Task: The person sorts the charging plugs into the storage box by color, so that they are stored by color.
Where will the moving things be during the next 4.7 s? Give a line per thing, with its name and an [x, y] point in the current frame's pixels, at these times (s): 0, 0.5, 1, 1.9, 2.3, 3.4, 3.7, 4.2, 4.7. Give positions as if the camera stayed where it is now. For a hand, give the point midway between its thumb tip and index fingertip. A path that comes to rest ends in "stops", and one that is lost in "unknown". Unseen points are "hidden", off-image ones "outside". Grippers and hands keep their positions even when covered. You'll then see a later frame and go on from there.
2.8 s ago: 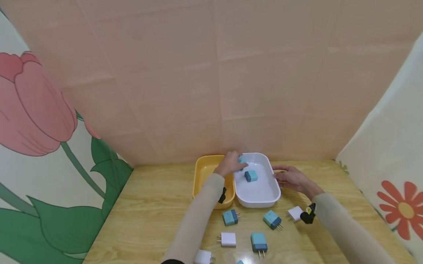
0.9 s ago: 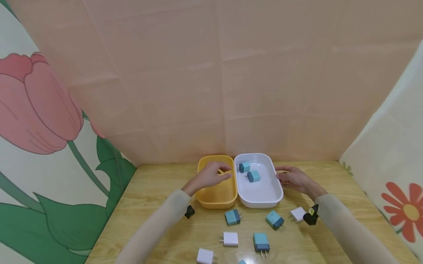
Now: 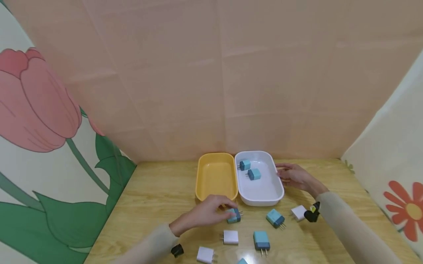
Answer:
blue two-tone charging plug: [243, 262] [243, 262] [243, 262] [243, 262] hidden hidden [244, 260] [248, 257] [245, 240]
left hand: [245, 213] [247, 238] [250, 248] [251, 263] outside outside [252, 262] [254, 256] [251, 237]

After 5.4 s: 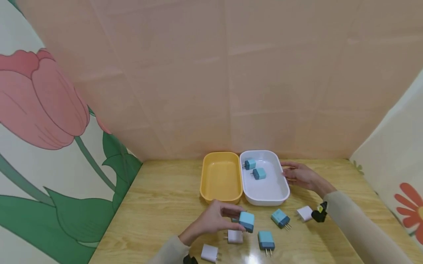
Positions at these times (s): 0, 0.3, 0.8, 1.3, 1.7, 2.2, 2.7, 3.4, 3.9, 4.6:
blue two-tone charging plug: [247, 221] [247, 216] [248, 205] [245, 185] [246, 177] [251, 172] [254, 167] [256, 162] stops
left hand: [252, 220] [253, 216] [255, 204] [252, 185] [253, 176] [258, 172] [260, 166] [264, 161] stops

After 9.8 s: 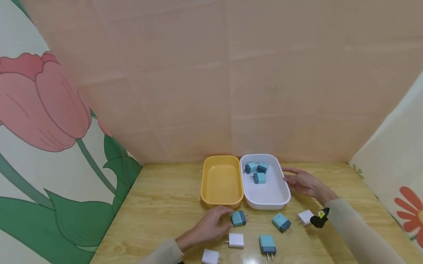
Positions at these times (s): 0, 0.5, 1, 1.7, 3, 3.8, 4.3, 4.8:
left hand: [241, 219] [241, 219] [243, 220] [244, 220] [245, 220] [246, 225] [248, 223] [248, 214]

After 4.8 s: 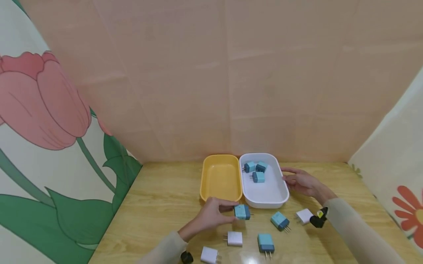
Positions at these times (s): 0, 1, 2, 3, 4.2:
blue two-tone charging plug: [242, 212] [244, 198] [255, 177] [262, 169] hidden
left hand: [247, 212] [249, 198] [260, 177] [268, 169] unknown

